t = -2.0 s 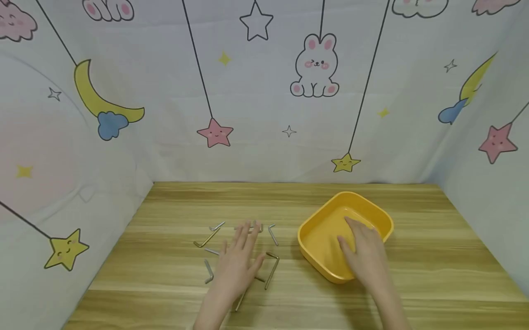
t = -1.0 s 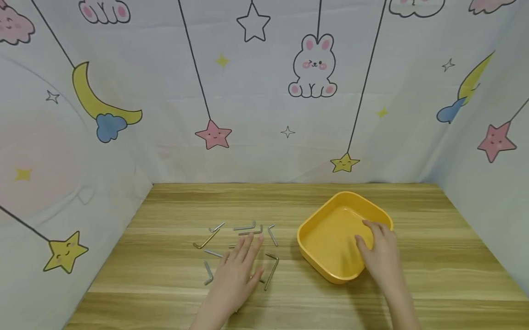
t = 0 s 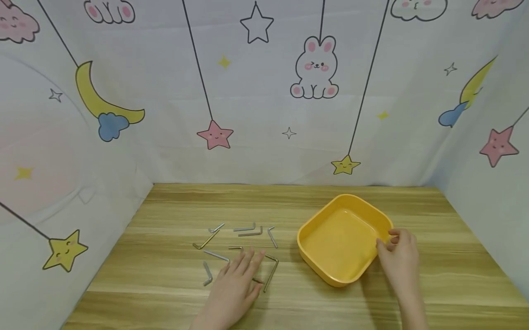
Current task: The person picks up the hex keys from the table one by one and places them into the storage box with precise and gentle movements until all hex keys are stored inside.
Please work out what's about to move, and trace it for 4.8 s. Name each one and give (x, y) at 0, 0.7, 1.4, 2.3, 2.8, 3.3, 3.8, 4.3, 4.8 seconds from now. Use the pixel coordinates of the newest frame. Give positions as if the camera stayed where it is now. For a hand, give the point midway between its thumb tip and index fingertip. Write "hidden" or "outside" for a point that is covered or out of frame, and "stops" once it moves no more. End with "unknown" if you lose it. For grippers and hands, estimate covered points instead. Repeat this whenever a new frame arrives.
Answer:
long brass-colored hex key: (255, 280) (255, 280) (255, 280) (255, 280) (269, 285) (270, 286) (270, 288) (273, 290) (277, 287)
left hand: (259, 265) (252, 271) (249, 273) (246, 279) (251, 279) (253, 279) stops

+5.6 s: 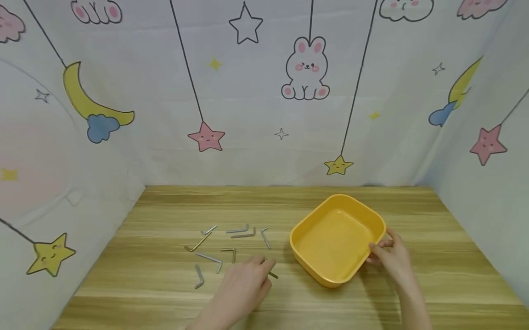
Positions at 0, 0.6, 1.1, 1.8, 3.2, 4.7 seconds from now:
long brass-colored hex key: (271, 274) (301, 247) (312, 237) (325, 230) (327, 240) (328, 244)
left hand: (261, 273) (291, 249) (303, 238) (316, 230) (318, 237) (319, 239)

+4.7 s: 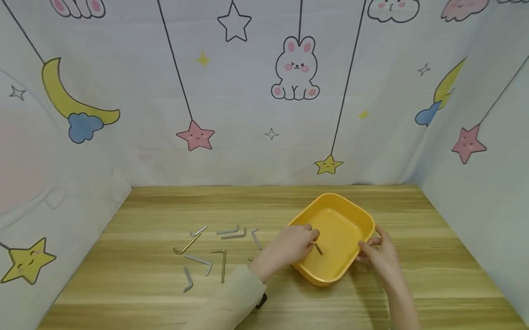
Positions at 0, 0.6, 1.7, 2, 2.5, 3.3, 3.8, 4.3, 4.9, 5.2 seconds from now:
left hand: (308, 241) (300, 248) (268, 257) (260, 263) (258, 266) (259, 266) (259, 267) (260, 268) (270, 260) (269, 257)

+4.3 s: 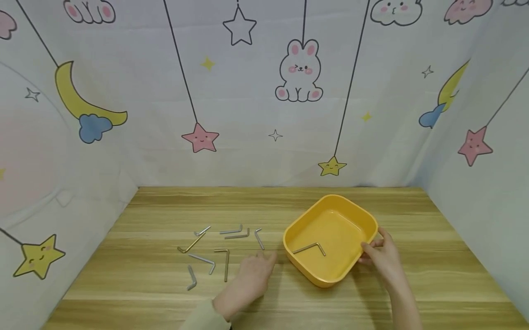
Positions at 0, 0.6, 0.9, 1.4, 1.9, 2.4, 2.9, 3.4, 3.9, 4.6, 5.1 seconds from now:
long dark bronze hex key: hidden hidden hidden (288, 247) (306, 234) (325, 235) (325, 236) (325, 238) (322, 238) (314, 240) (314, 240)
left hand: (263, 268) (273, 260) (272, 256) (283, 252) (302, 238) (320, 238) (319, 232) (317, 233) (315, 234) (311, 235) (309, 249)

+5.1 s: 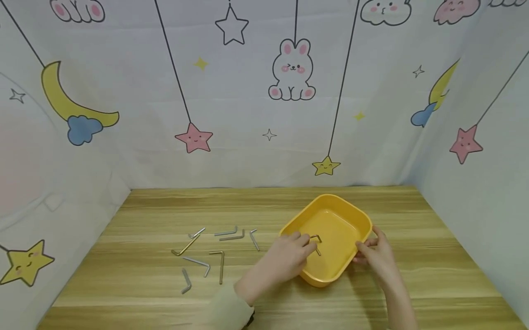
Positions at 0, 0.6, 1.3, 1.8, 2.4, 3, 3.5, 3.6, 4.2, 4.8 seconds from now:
left hand: (304, 248) (298, 254) (266, 247) (244, 244) (230, 250) (224, 250) (220, 254) stops

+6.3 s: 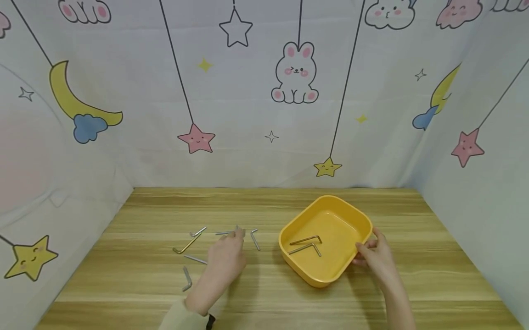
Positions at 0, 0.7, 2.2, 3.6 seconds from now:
long brass-colored hex key: hidden (261, 240) (310, 238) (330, 256)
left hand: (235, 243) (252, 245) (302, 238) (320, 255)

